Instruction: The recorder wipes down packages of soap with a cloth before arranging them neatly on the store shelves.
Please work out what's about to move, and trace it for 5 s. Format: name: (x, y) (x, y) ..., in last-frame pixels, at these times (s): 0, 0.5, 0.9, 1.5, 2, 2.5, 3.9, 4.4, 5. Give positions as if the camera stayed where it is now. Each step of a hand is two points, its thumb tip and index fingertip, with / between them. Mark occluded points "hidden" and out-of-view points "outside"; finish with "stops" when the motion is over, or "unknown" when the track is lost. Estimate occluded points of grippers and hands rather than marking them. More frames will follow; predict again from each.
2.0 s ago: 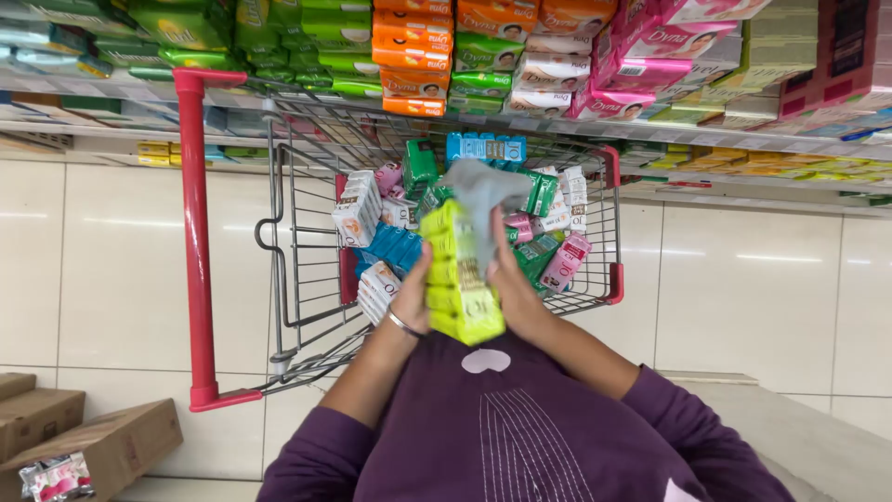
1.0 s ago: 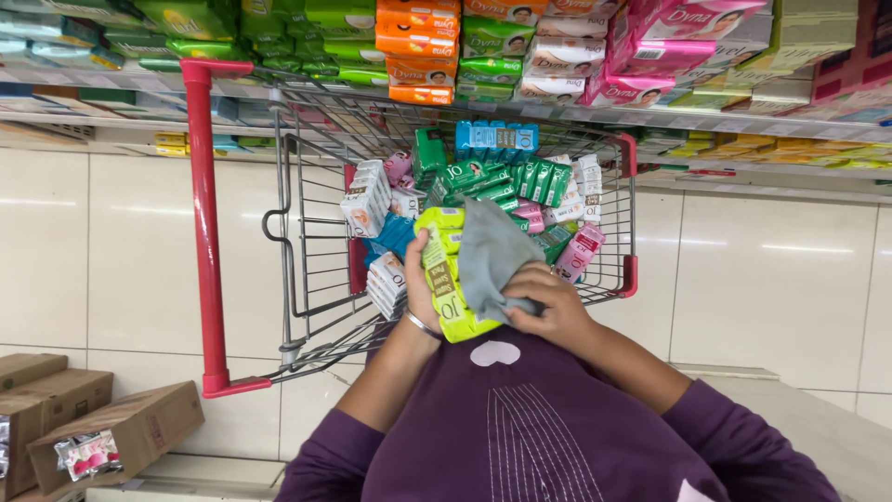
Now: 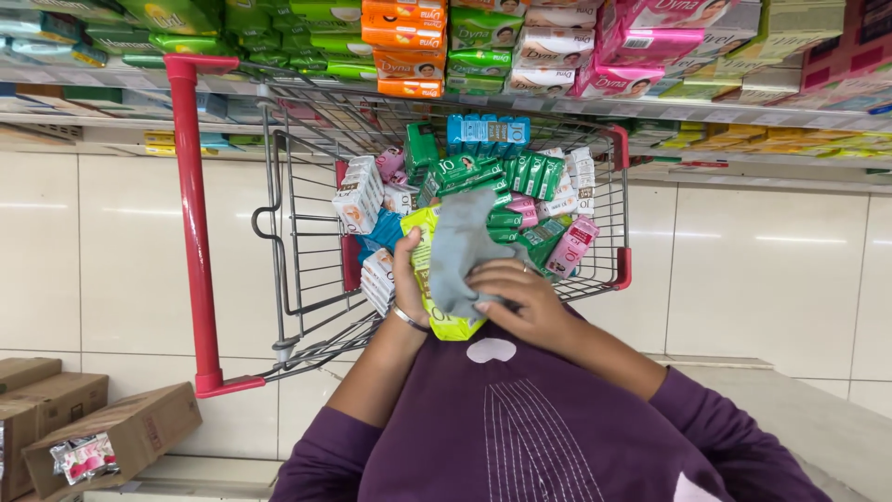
lime green Jo soap multipack: (429, 272) (460, 299) (456, 279) (413, 247) (425, 230) (460, 251) (464, 261) (445, 241) outside
grey cloth: (464, 251) (450, 225) (478, 250) (456, 273) (464, 229) (503, 223) (454, 222) stops
left hand: (414, 230)/(442, 200) (428, 252)/(471, 246) (415, 252)/(459, 250) (391, 236)/(424, 215) (419, 238)/(459, 228) (430, 243)/(459, 222) (443, 270)/(445, 243) (435, 258)/(426, 225) (288, 44)/outside
right hand: (480, 307)/(474, 290) (468, 234)/(452, 203) (489, 257)/(482, 230) (461, 268)/(447, 229) (457, 294)/(432, 268) (531, 213)/(543, 175) (476, 270)/(469, 242) (460, 258)/(454, 224) (327, 57)/outside

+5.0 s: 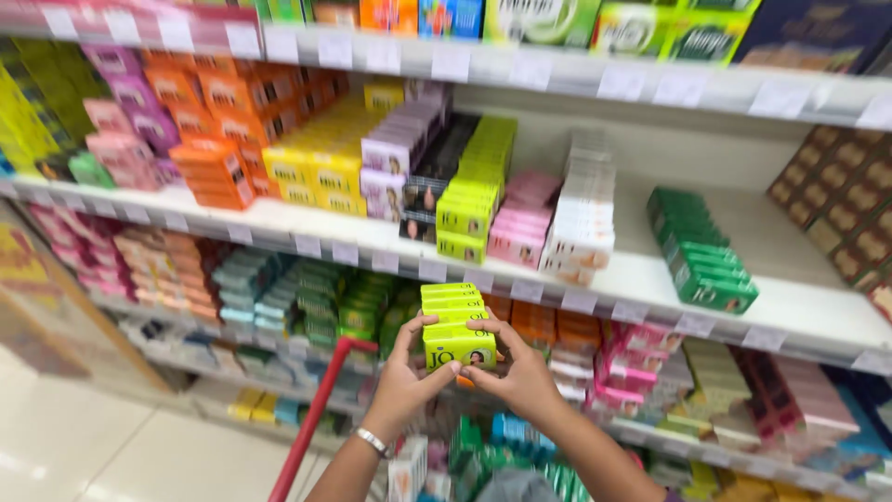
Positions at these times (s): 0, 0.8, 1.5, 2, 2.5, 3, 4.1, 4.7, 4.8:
lime green Jo soap multipack: (457, 328) (474, 214) (475, 204) (470, 206) hidden hidden hidden hidden hidden
grey cloth: (516, 487) (516, 487) (516, 487) (516, 487) (516, 487) (516, 487) outside (478, 486) (497, 488)
white Jo soap multipack: (408, 467) hidden hidden hidden hidden outside outside outside outside
left hand: (455, 366)/(436, 320) (465, 218)/(458, 188) (466, 227)/(443, 190) (440, 304)/(434, 288) (433, 455)/(428, 446) outside/(420, 500) outside outside outside
right hand: (467, 373)/(472, 327) (473, 233)/(490, 203) (477, 239)/(500, 196) (454, 309)/(468, 272) (445, 445)/(448, 412) outside/(426, 489) outside/(539, 496) outside outside

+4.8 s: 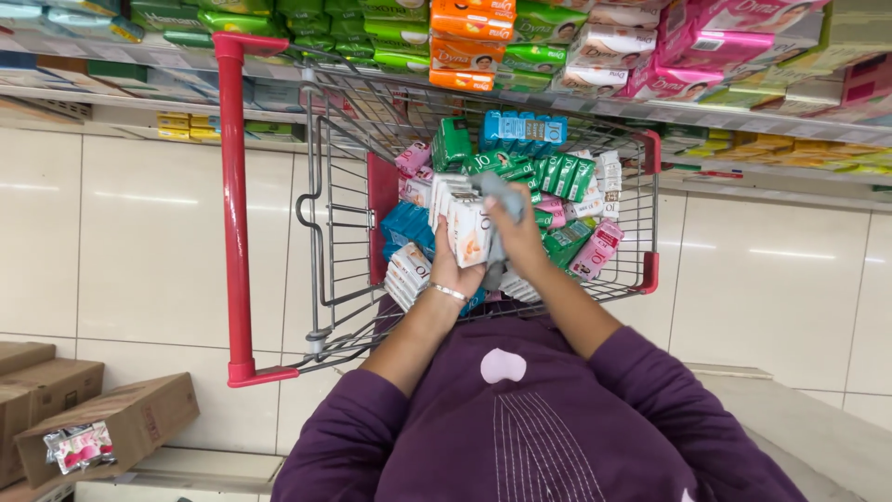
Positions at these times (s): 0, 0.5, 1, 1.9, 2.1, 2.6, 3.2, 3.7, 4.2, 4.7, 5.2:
grey cloth: (502, 206) (491, 226) (516, 230) (523, 237) (533, 237) (506, 255) (524, 243) (534, 178) (520, 205) (540, 247) (504, 249)
white Jo soap multipack: (463, 220) (455, 205) (469, 236) (472, 269) (471, 250) (454, 215) (454, 216) (455, 220) (457, 210) (476, 208) (434, 221)
left hand: (441, 218)/(469, 207) (412, 211)/(468, 204) (449, 232)/(475, 223) (446, 255)/(482, 258) (437, 243)/(474, 237) (439, 200)/(442, 178) (451, 210)/(460, 199) (439, 214)/(458, 204) (457, 215)/(421, 191) (457, 202)/(448, 174) (406, 210)/(450, 199)
right hand: (482, 207)/(498, 195) (466, 267)/(471, 249) (500, 233)/(505, 217) (490, 238)/(473, 200) (510, 203)/(501, 205) (490, 256)/(496, 223) (501, 222)/(488, 190) (507, 208)/(516, 173) (490, 254)/(490, 212) (523, 205)/(502, 192) (473, 275)/(451, 242)

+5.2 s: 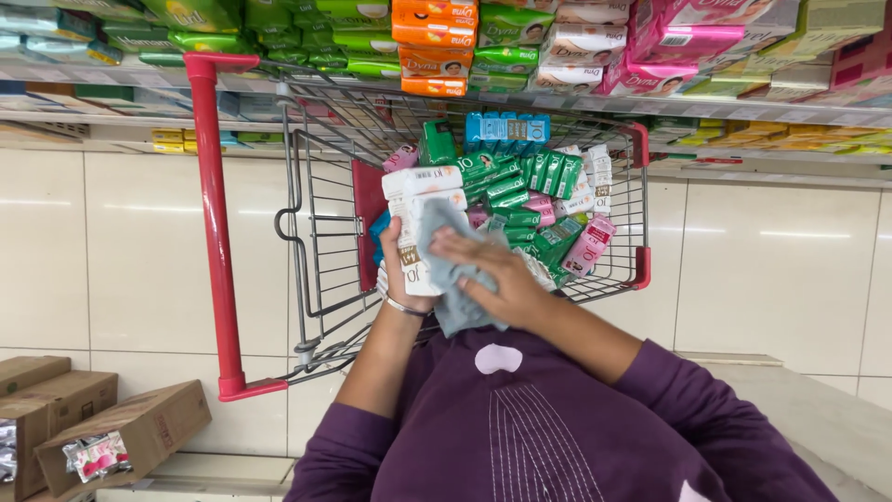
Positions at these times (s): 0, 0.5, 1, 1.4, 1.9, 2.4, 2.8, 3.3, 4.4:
grey cloth: (454, 268) (493, 236) (487, 254) (493, 251) (497, 292) stops
white Jo soap multipack: (421, 229) (440, 252) (439, 243) (455, 237) (477, 242) (484, 216) (592, 12) hidden outside
left hand: (391, 219)/(436, 206) (428, 233)/(460, 214) (409, 223)/(448, 210) (429, 215)/(435, 204) (453, 232)/(455, 221) (483, 244)/(464, 201) (556, 148)/(537, 32) unknown
right hand: (458, 282)/(433, 250) (456, 230)/(465, 169) (467, 206)/(464, 168) (463, 290)/(466, 213) (484, 259)/(485, 220) (493, 255)/(498, 200) (568, 150)/(636, 40) unknown

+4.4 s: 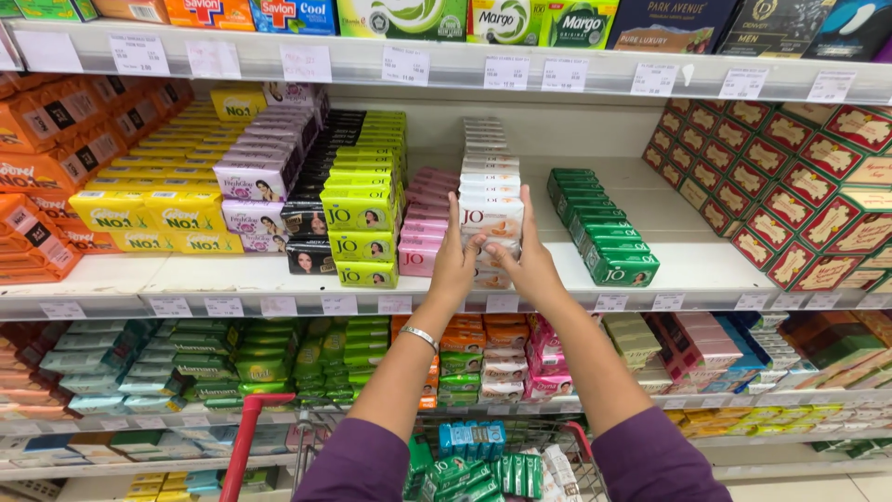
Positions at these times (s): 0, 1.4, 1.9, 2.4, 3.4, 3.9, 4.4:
left hand: (483, 233)/(449, 193) outside outside outside outside outside outside
right hand: (488, 248)/(525, 188) outside outside outside outside outside outside

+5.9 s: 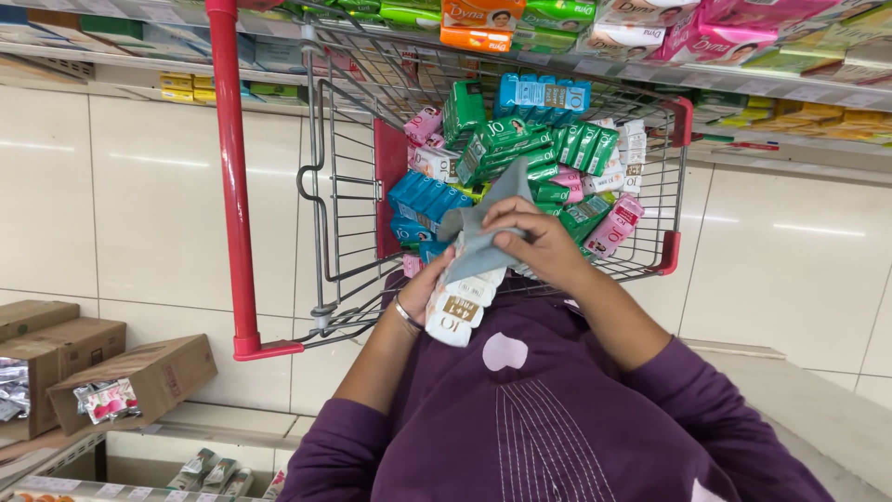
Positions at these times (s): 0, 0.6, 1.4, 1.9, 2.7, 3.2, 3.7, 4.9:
grey cloth: (488, 230) (483, 211) (475, 264) (483, 221) (483, 249) (513, 172) stops
white Jo soap multipack: (463, 296) (449, 242) (444, 240) (456, 252) (444, 237) (470, 235) (491, 232) outside
left hand: (448, 248)/(481, 254) (420, 232)/(462, 219) (407, 231)/(456, 216) (418, 224)/(463, 218) (416, 233)/(448, 212) (448, 218)/(475, 207) (476, 219)/(482, 199) unknown
right hand: (499, 236)/(490, 229) (478, 234)/(477, 219) (476, 273)/(463, 256) (495, 214)/(490, 190) (490, 270)/(463, 259) (498, 264)/(494, 220) (499, 274)/(498, 230) unknown

